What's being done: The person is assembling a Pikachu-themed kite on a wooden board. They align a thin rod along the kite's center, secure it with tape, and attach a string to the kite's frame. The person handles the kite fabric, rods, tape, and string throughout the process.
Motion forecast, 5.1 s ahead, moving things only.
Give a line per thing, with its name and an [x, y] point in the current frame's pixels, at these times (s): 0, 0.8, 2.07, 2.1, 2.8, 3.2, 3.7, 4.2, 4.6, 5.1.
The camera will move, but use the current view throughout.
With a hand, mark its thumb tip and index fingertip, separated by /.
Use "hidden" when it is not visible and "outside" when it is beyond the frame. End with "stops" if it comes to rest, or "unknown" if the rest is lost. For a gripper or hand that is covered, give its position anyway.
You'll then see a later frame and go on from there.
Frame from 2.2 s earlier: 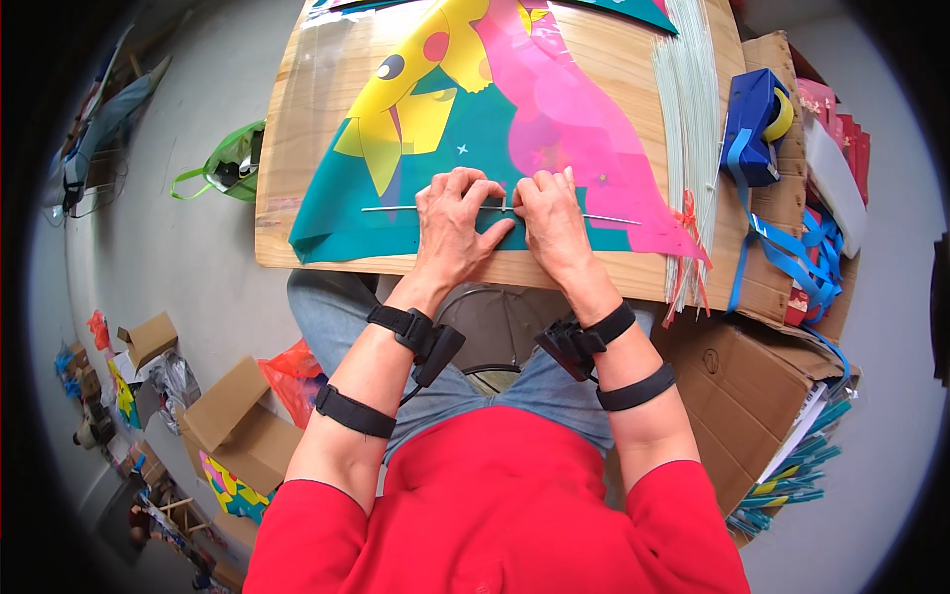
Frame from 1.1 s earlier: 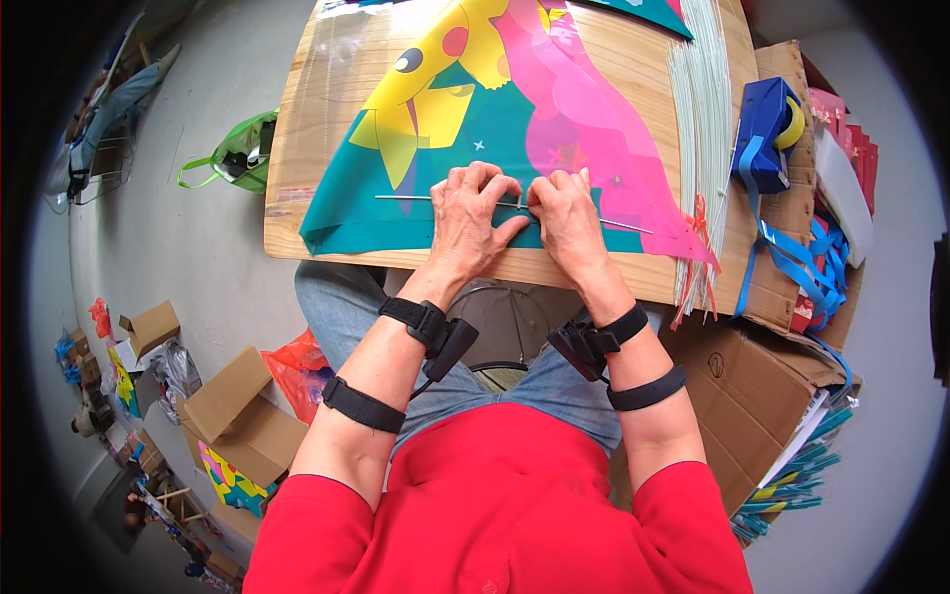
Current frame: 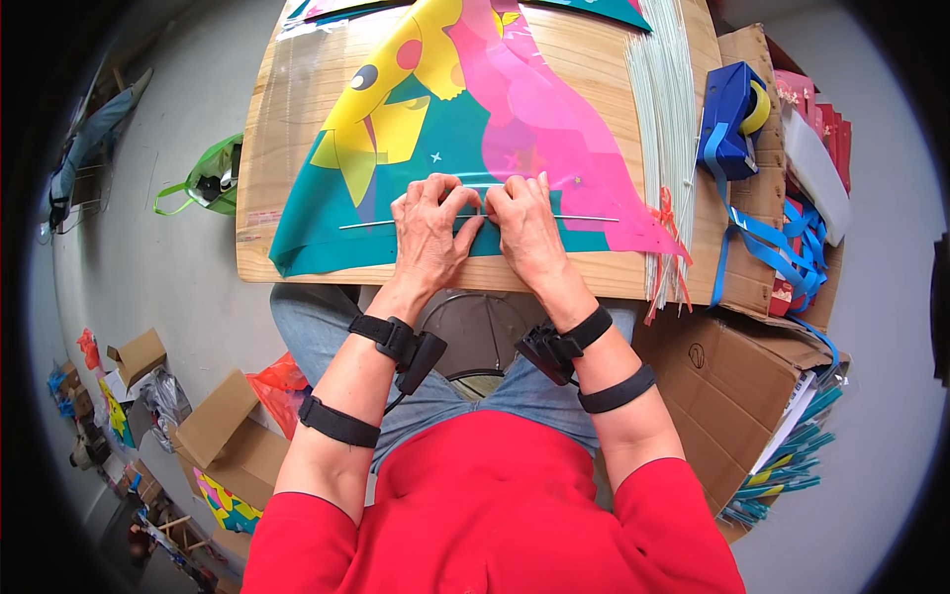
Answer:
right hand: [497, 213]/[493, 206] [511, 215]/[515, 208] [526, 218]/[529, 215] [526, 218]/[529, 215] [523, 219]/[529, 217] [522, 215]/[526, 213] stops

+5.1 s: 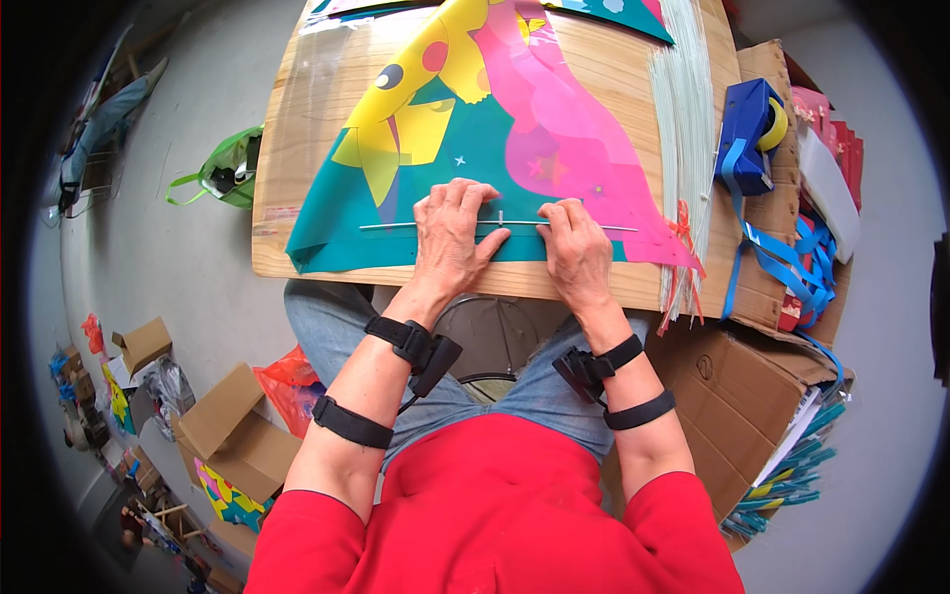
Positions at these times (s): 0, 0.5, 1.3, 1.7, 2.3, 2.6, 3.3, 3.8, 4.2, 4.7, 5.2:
long strip of clear tape: hidden hidden hidden hidden hidden hidden [660, 359] [664, 394] [636, 418] [524, 360] [508, 277]
left hand: [501, 233]/[494, 195] [506, 235]/[498, 193] [449, 294]/[450, 272] [455, 374]/[457, 355] [440, 376]/[432, 361] [388, 370]/[386, 354] [361, 432]/[366, 433] [416, 421]/[405, 409] [433, 423]/[423, 424] [335, 370]/[330, 375] [307, 276]/[300, 281]
right hand: [541, 225]/[546, 218] [564, 271]/[572, 262] [630, 334]/[631, 318] [645, 395]/[641, 393] [617, 373]/[611, 379] [620, 374]/[619, 374] [710, 361]/[708, 357] [745, 400]/[739, 401] [746, 409]/[740, 412] [732, 333]/[727, 332] [711, 274]/[703, 274]

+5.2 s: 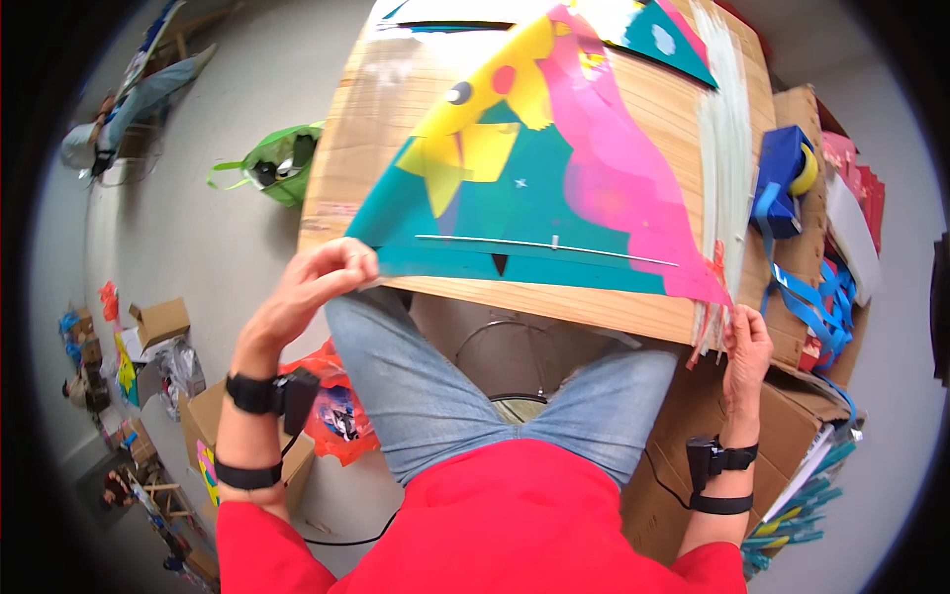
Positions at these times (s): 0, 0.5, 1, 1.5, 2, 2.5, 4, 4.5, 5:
long strip of clear tape: [557, 297] [530, 316] [522, 319] [529, 324] [551, 293] [545, 267] [539, 252] [539, 254] [547, 252]
left hand: [361, 275]/[353, 279] [346, 324]/[329, 318] [343, 324]/[324, 319] [319, 333]/[307, 330] [369, 274]/[364, 284] [359, 245]/[347, 249] [350, 234]/[341, 214] [362, 234]/[350, 212] [380, 236]/[360, 216]
right hand: [738, 308]/[731, 308] [624, 354]/[626, 343] [622, 331]/[617, 331] [681, 343]/[681, 345] [722, 306]/[717, 311] [700, 282]/[698, 286] [680, 268]/[682, 275] [685, 268]/[686, 275] [694, 270]/[696, 277]

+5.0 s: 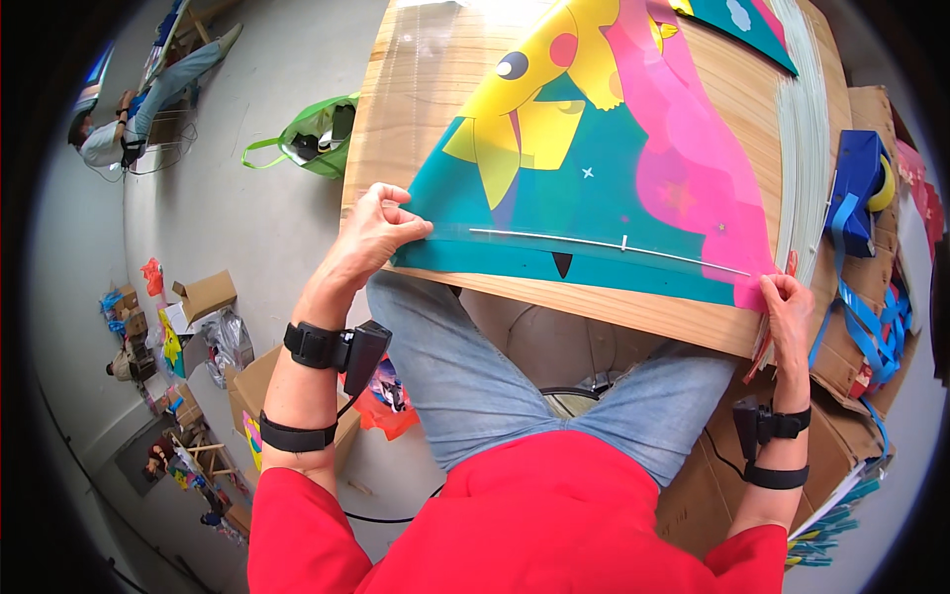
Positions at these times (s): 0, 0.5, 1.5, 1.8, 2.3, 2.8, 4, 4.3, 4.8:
left hand: [431, 225]/[408, 200] [430, 224]/[407, 199] [410, 225]/[395, 201] [412, 222]/[398, 200] [421, 222]/[402, 198] [431, 224]/[409, 199] [434, 227]/[409, 200] [432, 226]/[406, 199] [420, 225]/[401, 200]

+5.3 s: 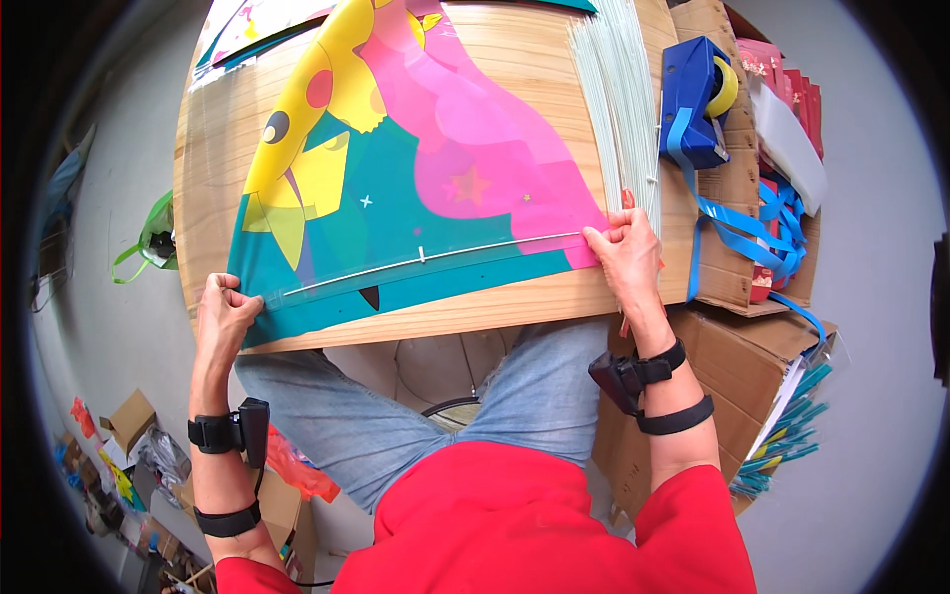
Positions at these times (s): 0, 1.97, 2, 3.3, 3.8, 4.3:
long strip of clear tape: [422, 260] [430, 249] [429, 249] [384, 269] stops
left hand: [255, 300]/[235, 283] [305, 331]/[271, 293] [302, 332]/[269, 294] [323, 336]/[282, 289] stops
right hand: [585, 229]/[609, 228] [517, 269]/[517, 242] [526, 266]/[529, 239] [376, 338]/[363, 274] [389, 337]/[389, 268] [514, 312]/[559, 251]

